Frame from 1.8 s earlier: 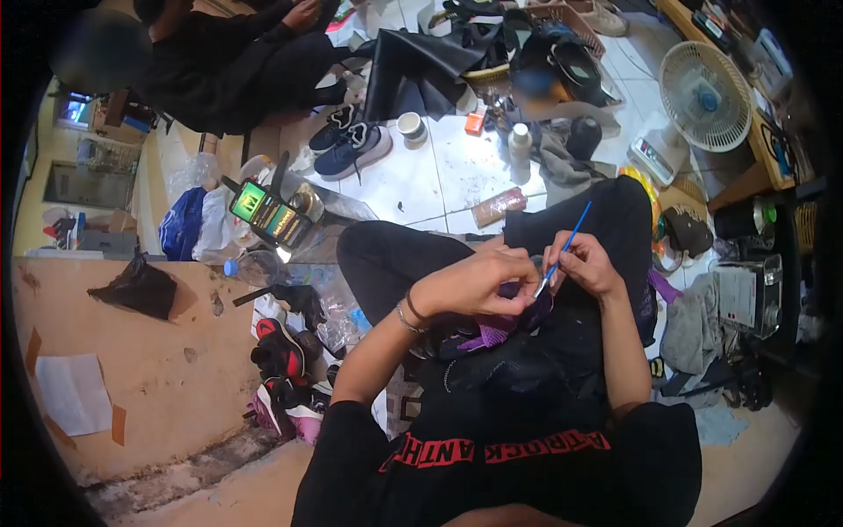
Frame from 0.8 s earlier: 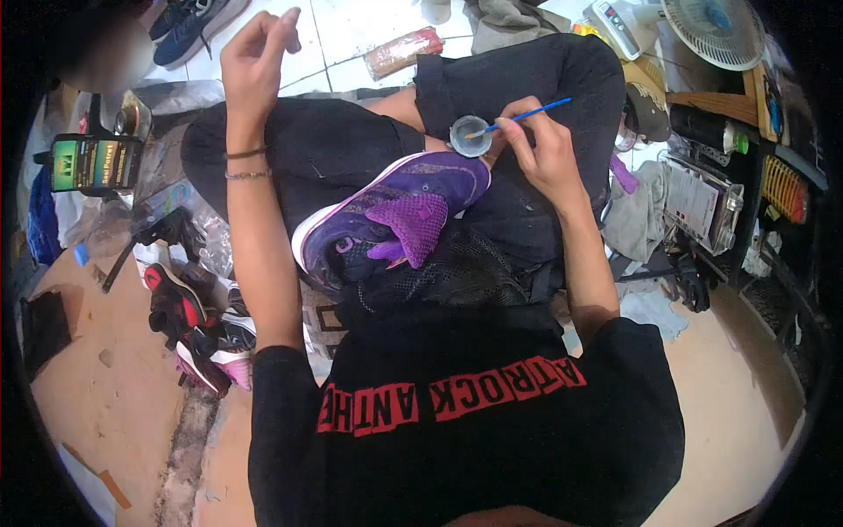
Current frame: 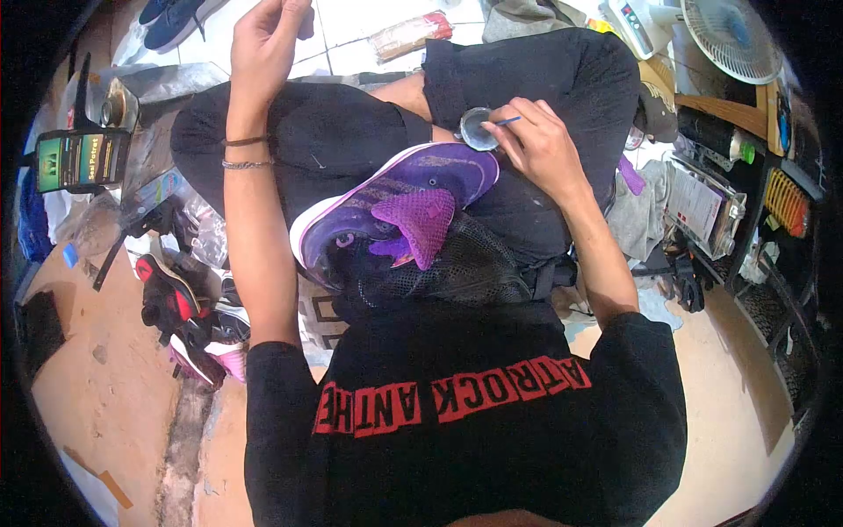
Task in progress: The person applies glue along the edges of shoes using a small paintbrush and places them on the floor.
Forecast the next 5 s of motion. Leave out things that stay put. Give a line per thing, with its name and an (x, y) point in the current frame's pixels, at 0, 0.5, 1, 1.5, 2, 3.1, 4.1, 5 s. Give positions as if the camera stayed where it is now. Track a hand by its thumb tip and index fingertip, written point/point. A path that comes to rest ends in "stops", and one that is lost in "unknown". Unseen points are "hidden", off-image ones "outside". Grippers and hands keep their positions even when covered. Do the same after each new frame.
blue paintbrush: (499, 124) (500, 119) (522, 114) (575, 127) (559, 125) (560, 121) (561, 106) (625, 52)
purple sneaker: (395, 215) (395, 215) (395, 215) (410, 213) (409, 205) (434, 196) (429, 184) (443, 162)
left hand: outside/(308, 23) (319, 2)/(309, 32) (313, 8)/(309, 40) (362, 217)/(376, 168) (377, 237)/(374, 169) (392, 236)/(402, 173) (395, 223)/(405, 163) (412, 176)/(425, 133)
right hand: (489, 129)/(499, 123) (489, 126)/(501, 121) (502, 113)/(515, 117) (583, 112)/(583, 130) (540, 116)/(552, 130) (571, 108)/(563, 116) (571, 92)/(567, 106) (637, 45)/(625, 52)

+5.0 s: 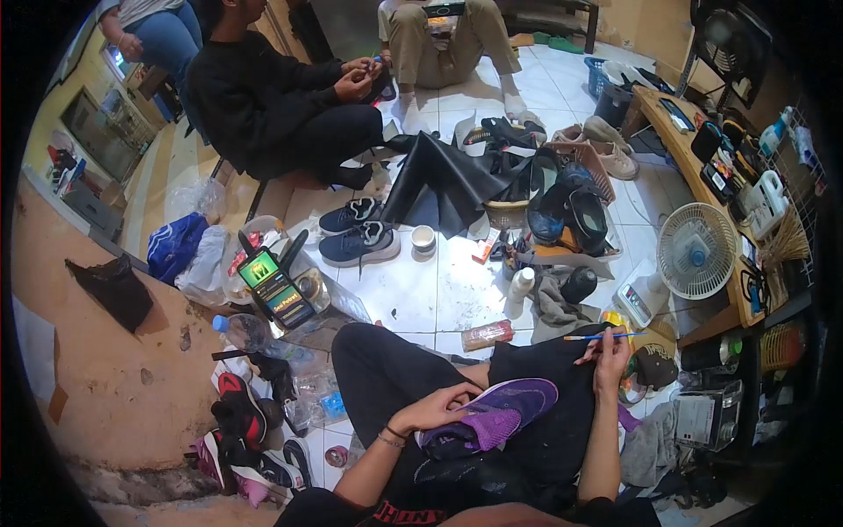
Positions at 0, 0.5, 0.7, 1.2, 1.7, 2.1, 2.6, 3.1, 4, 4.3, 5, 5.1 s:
blue paintbrush: (603, 336) (601, 336) (601, 336) (598, 335) (598, 335) (598, 335) (597, 336) (517, 404) (512, 404) (510, 407) (507, 405) (506, 399)
right hand: (609, 328)/(604, 335) (606, 328)/(601, 335) (604, 328)/(601, 335) (602, 328)/(600, 332) (602, 328)/(597, 335) (602, 327)/(597, 334) (602, 328)/(591, 335) (495, 406)/(500, 397) (489, 405)/(496, 401) (489, 409)/(493, 400) (486, 410)/(488, 400) (484, 407)/(486, 398)

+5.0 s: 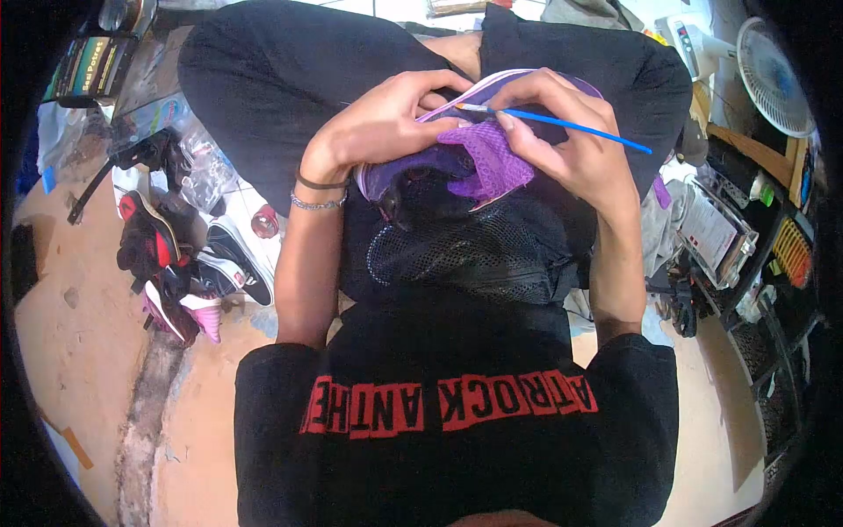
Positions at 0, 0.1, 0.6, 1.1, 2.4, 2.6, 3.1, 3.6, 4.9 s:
blue paintbrush: (551, 121) (549, 107) (550, 96) (551, 95) (545, 85) (542, 91) (547, 89) (557, 90) (676, 95)
purple sneaker: (477, 148) (477, 148) (475, 149) (476, 148) (476, 145) (474, 146) (477, 145) (478, 146) (506, 181)
left hand: (463, 125)/(477, 100) (462, 125)/(477, 102) (462, 122)/(475, 98) (466, 123)/(476, 99) (464, 127)/(476, 102) (462, 128)/(476, 99) (462, 128)/(475, 102) (460, 128)/(473, 101) (479, 146)/(486, 118)
right hand: (504, 125)/(506, 102) (498, 116)/(502, 96) (498, 110)/(498, 93) (502, 108)/(503, 91) (498, 102)/(502, 87) (494, 109)/(494, 92) (505, 102)/(505, 90) (506, 104)/(508, 90) (665, 84)/(656, 67)

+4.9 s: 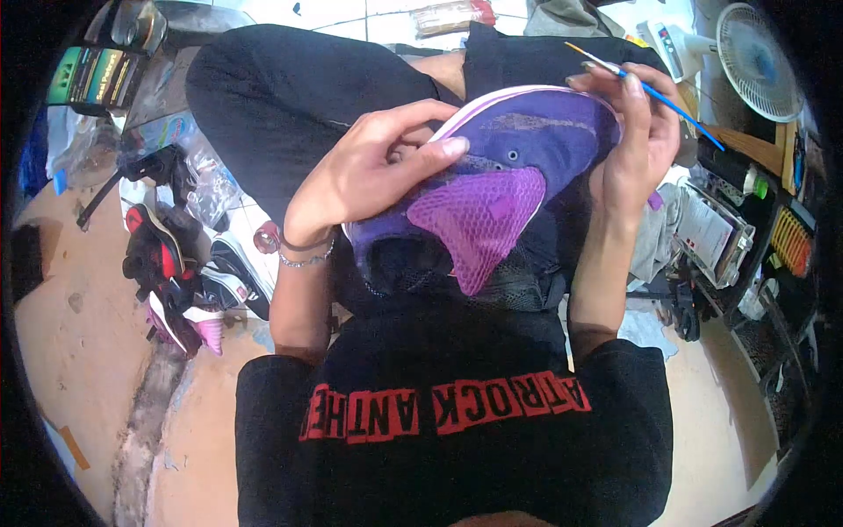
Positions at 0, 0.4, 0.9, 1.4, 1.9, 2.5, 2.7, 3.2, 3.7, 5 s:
blue paintbrush: (643, 87) (667, 108) (674, 109) (714, 118) (558, 112) (558, 107) (573, 110) (603, 121) (700, 117) (611, 245)
purple sneaker: (485, 184) (491, 200) (478, 198) (336, 129) (292, 110) (311, 109) (339, 119) (362, 150) (406, 171) (459, 228)
left hand: (458, 153)/(466, 128) (459, 166)/(461, 142) (455, 166)/(455, 156) (288, 145)/(279, 105) (244, 124)/(251, 97) (270, 120)/(267, 89) (302, 126)/(304, 84) (323, 109)/(331, 86) (356, 137)/(353, 113) (417, 186)/(399, 137)
right hand: (630, 78)/(621, 63) (658, 101)/(651, 75) (657, 99)/(643, 66) (727, 125)/(704, 90) (538, 113)/(546, 110) (536, 110)/(543, 106) (555, 103)/(561, 107) (585, 108)/(580, 122) (720, 124)/(688, 94) (462, 209)/(491, 184)

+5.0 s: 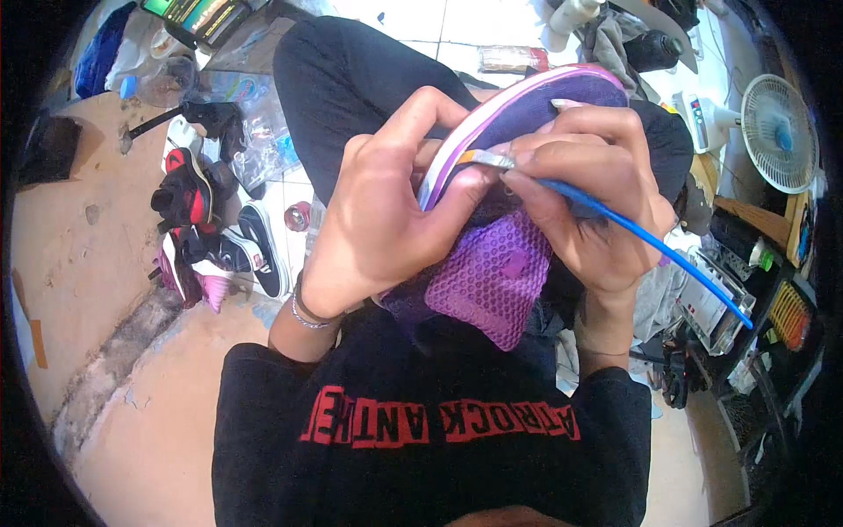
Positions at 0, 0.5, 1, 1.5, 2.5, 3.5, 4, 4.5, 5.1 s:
blue paintbrush: (609, 213) (593, 247) (604, 224) (589, 238) (596, 231) (684, 130) (581, 152) (586, 138) (584, 151)
purple sneaker: (498, 198) (492, 201) (485, 197) (483, 199) (483, 196) (467, 173) (428, 142) (425, 144) (425, 151)
left hand: (469, 168)/(464, 128) (479, 172)/(467, 132) (473, 164)/(460, 129) (470, 165)/(459, 126) (468, 164)/(457, 125) (441, 131)/(432, 124) (362, 77)/(411, 89) (350, 81)/(407, 88) (388, 103)/(427, 86)
right hand: (505, 179)/(531, 150) (498, 194)/(519, 176) (520, 187)/(531, 168) (522, 194)/(522, 187) (511, 189)/(512, 168) (664, 112)/(650, 104) (566, 151)/(574, 145) (564, 142)/(577, 140) (576, 145)/(587, 156)

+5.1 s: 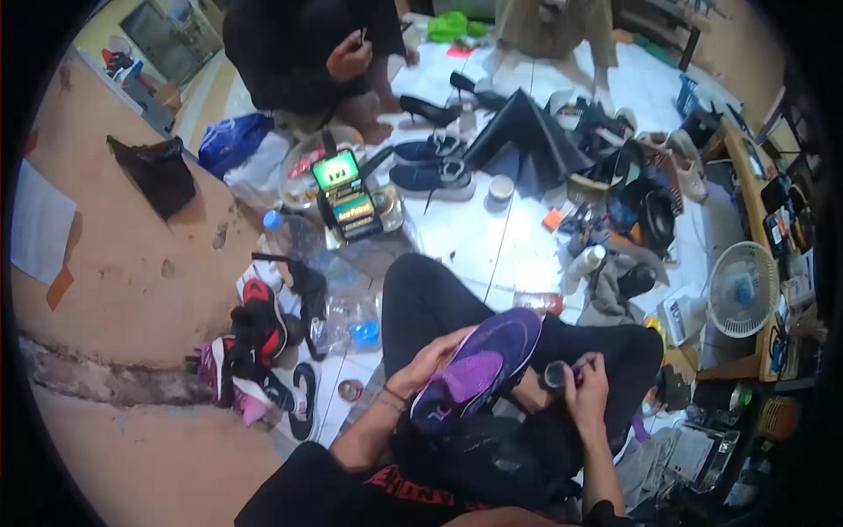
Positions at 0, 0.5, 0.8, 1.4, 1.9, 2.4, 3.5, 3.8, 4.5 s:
blue paintbrush: (576, 370) (587, 371) (616, 366) (647, 369) (626, 388) (605, 416) (616, 400) (613, 410) (605, 412)
purple sneaker: (477, 369) (486, 380) (509, 372) (566, 393) (557, 402) (557, 403) (561, 386) stops
left hand: (462, 336)/(484, 328) (476, 366)/(490, 350) (499, 363)/(512, 328) (549, 393)/(564, 345) (556, 383)/(566, 360) (551, 389)/(553, 358) (549, 376)/(544, 358) (545, 382)/(544, 361) (540, 378)/(544, 353)
right hand: (571, 366)/(578, 373) (582, 364)/(589, 366) (603, 361)/(604, 373) (631, 369)/(641, 348) (597, 375)/(605, 367) (572, 395)/(585, 393) (576, 373)/(587, 368) (565, 386)/(584, 383) (552, 382)/(565, 383)

